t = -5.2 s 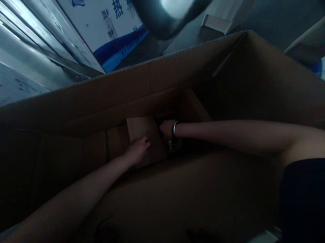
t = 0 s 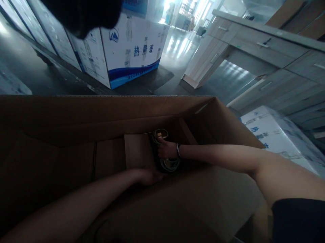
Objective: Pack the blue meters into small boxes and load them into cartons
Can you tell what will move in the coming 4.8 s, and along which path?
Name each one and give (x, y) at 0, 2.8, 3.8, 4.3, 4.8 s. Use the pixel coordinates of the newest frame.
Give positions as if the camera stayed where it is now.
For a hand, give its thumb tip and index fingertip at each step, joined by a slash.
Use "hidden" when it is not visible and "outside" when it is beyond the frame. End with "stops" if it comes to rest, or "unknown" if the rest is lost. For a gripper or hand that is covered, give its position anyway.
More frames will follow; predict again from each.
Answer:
small brown cardboard box: (150, 154) (171, 151) stops
left hand: (163, 178)/(167, 178) (166, 149)/(175, 147) (172, 148)/(175, 145) (172, 147)/(172, 145) (177, 148)/(177, 145)

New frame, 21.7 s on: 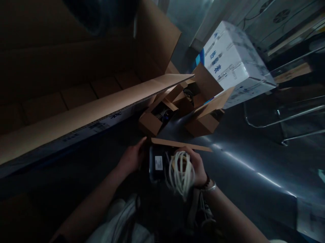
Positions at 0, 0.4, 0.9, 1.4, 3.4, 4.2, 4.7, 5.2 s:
blue meter with brass fitting and cable: (167, 166) (154, 161) hidden hidden hidden hidden hidden hidden
small brown cardboard box: (169, 150) (168, 157) (168, 155) (166, 155) outside outside outside hidden
blue meter with brass fitting and cable: (164, 115) (164, 115) (164, 115) (164, 115) hidden hidden (149, 127) hidden
small brown cardboard box: (157, 117) (157, 117) (157, 117) (157, 117) hidden (165, 114) (154, 124) (154, 134)
left hand: (143, 152)/(146, 138) (140, 153)/(140, 139) (146, 150)/(146, 144) (145, 169)/(148, 163) outside (154, 122)/(161, 119) (142, 133)/(143, 127) (151, 134)/(139, 124)
right hand: (170, 166)/(174, 160) (159, 159)/(154, 152) (178, 157)/(179, 142) (191, 165)/(186, 158) outside (166, 117)/(158, 116) (158, 125)/(152, 120) unknown

